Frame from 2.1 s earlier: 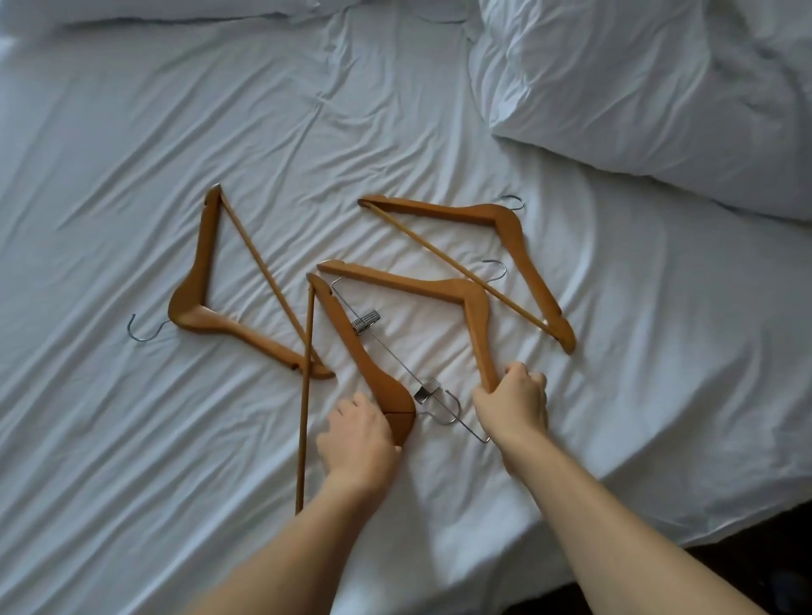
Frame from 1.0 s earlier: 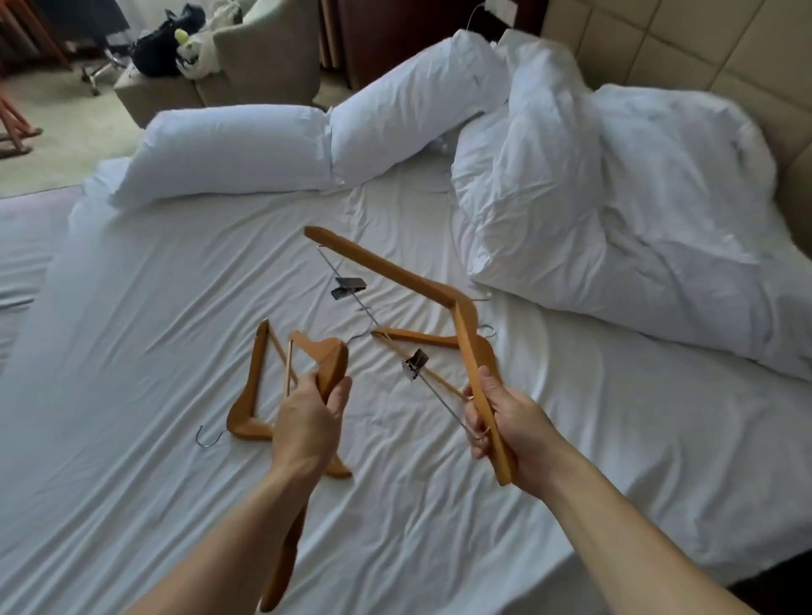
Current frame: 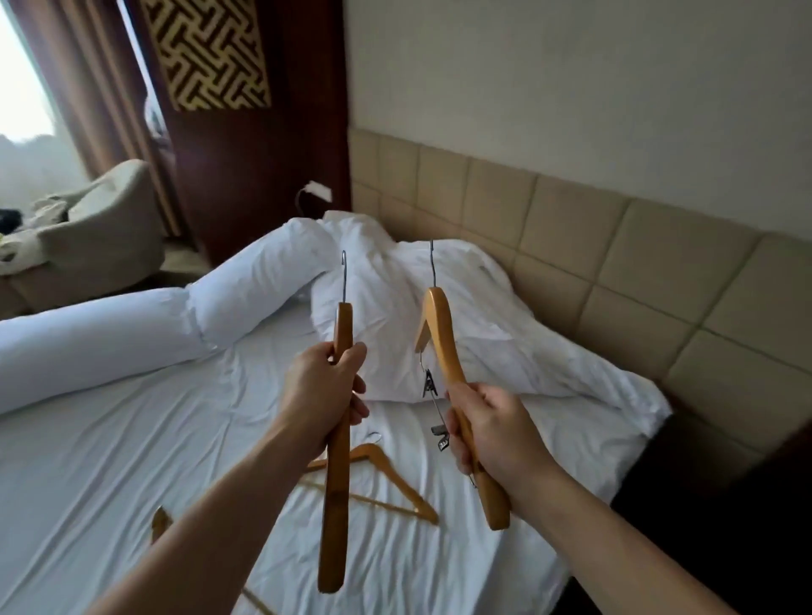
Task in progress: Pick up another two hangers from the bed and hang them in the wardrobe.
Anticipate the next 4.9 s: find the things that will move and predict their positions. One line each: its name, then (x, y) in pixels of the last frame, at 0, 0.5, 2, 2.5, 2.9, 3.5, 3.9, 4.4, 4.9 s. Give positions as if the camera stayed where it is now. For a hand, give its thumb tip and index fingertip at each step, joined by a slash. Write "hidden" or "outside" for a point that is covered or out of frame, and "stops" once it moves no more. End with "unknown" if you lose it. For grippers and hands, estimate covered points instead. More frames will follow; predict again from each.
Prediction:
dark wooden hanger with bar: (340, 412) (660, 503) hidden hidden hidden hidden hidden hidden hidden
wooden hanger with metal clips: (447, 374) outside hidden hidden hidden hidden hidden hidden hidden
left hand: (361, 350)/(366, 365) (769, 391)/(741, 421) unknown
right hand: (453, 385)/(447, 408) outside unknown

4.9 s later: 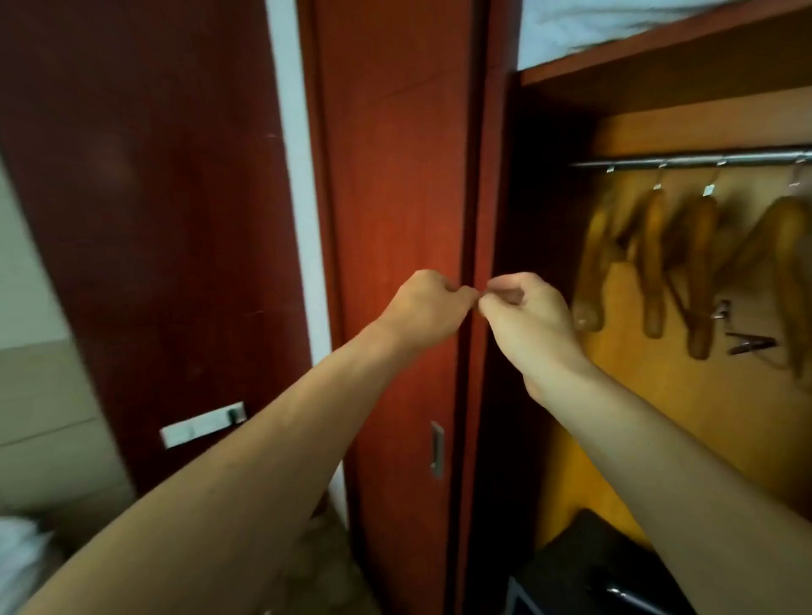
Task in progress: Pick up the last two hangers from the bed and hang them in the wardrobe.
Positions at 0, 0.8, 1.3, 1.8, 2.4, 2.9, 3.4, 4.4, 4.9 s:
left hand: (470, 291)/(461, 313) outside unknown
right hand: (484, 295)/(485, 277) outside unknown

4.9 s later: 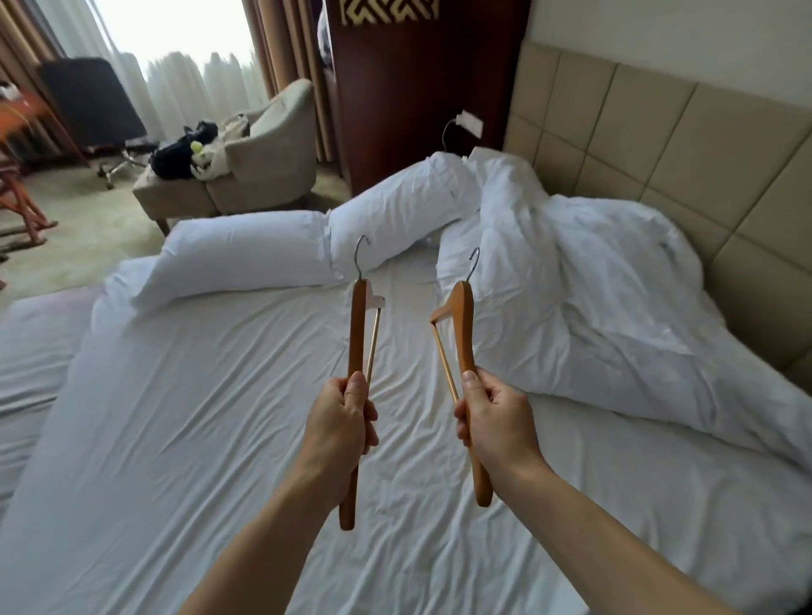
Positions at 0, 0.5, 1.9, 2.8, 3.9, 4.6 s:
notched wooden hanger with bar: (359, 374) (417, 287) hidden hidden hidden hidden
wooden hanger with bar: (462, 365) (609, 292) hidden hidden hidden hidden
left hand: (354, 375)/(369, 388) (413, 279)/(430, 307) unknown
right hand: (471, 370)/(453, 383) (614, 302)/(573, 311) unknown

